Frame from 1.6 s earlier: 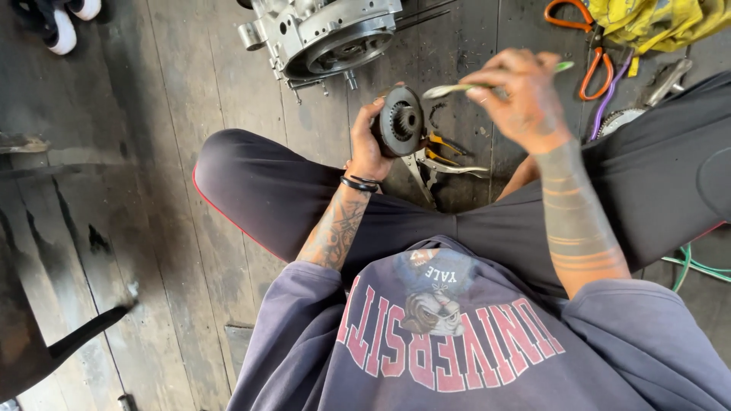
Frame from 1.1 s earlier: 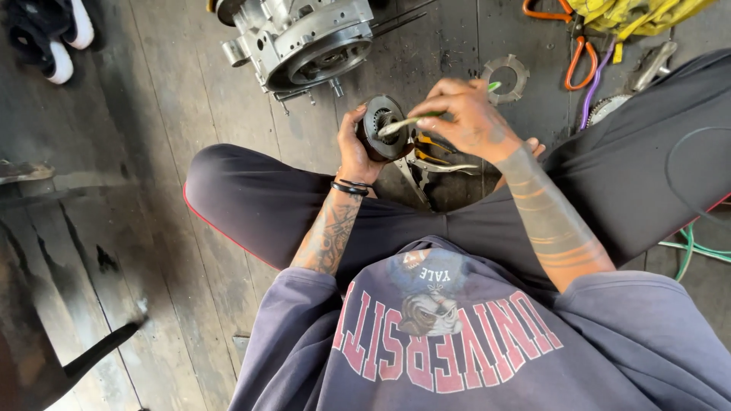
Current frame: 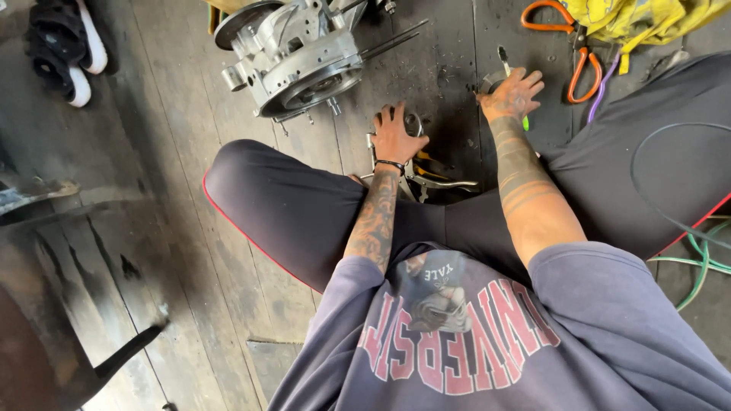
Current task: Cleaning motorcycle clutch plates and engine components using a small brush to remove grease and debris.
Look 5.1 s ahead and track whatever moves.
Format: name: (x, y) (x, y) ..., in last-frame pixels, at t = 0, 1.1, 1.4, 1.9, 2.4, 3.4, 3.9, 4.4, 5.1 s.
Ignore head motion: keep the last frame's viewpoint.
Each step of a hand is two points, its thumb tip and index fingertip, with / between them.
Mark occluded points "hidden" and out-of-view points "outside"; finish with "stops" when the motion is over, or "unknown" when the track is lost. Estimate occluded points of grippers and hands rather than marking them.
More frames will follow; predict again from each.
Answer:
green-handled toothbrush: (511, 78) (528, 60) (522, 56) outside outside outside outside outside outside
round metal clutch hub with gear: (407, 124) (389, 110) (371, 150) stops
tabbed steel clutch plate ring: (497, 90) (473, 80) (463, 76) (205, 339) (192, 241) (157, 106) (206, 117) (225, 113) (251, 142)
left hand: (422, 139)/(402, 100) (405, 119)/(380, 95) (418, 109)/(412, 88) (251, 79)/(341, 63) (212, 28)/outside (134, 4)/outside outside outside outside
right hand: (484, 95)/(518, 76) (513, 68)/(525, 62) (504, 55)/(526, 44) (364, 42)/(380, 8) outside outside outside outside outside

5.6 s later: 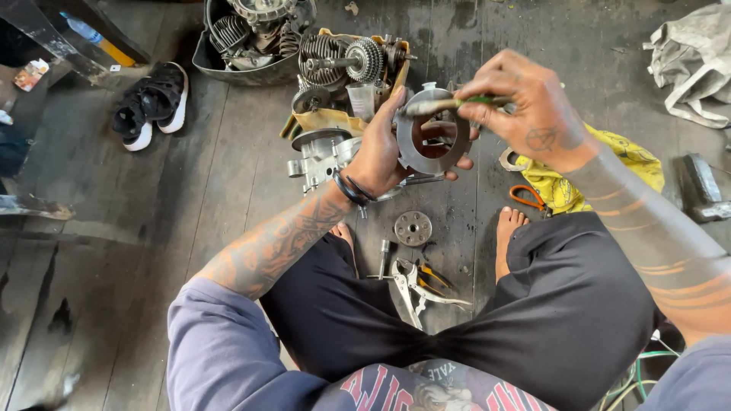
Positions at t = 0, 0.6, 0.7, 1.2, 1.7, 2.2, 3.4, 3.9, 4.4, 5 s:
green-handled toothbrush: (463, 103) (476, 102) (465, 122) (477, 103) (474, 109) (462, 135) (480, 129) (485, 136) (508, 107) (513, 116)
tabbed steel clutch plate ring: (434, 131) (433, 135) (433, 136) (437, 139) (439, 142) (437, 140) (408, 118) (406, 118) (411, 115) (417, 137)
left hand: (400, 88)/(459, 99) (407, 92)/(460, 94) (408, 94)/(460, 95) (409, 92)/(466, 100) (408, 92)/(469, 111) (400, 90)/(466, 100) (352, 77)/(438, 79) (361, 81)/(430, 74) (355, 80)/(424, 89) (369, 87)/(445, 107)
right hand: (466, 115)/(459, 103) (472, 117)/(470, 103) (467, 129)/(463, 115) (471, 119)/(466, 104) (470, 122)/(466, 109) (463, 140)/(456, 127) (480, 139)/(469, 129) (478, 148)/(467, 137) (501, 122)/(495, 109) (511, 126)/(504, 113)

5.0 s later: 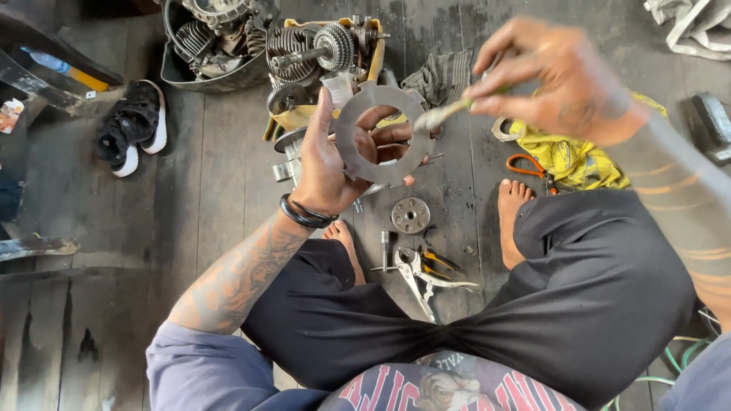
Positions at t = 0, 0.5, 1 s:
tabbed steel clutch plate ring: (383, 135) (396, 150) (410, 163)
left hand: (322, 91)/(408, 98) (345, 99)/(423, 120) (373, 115)/(441, 131)

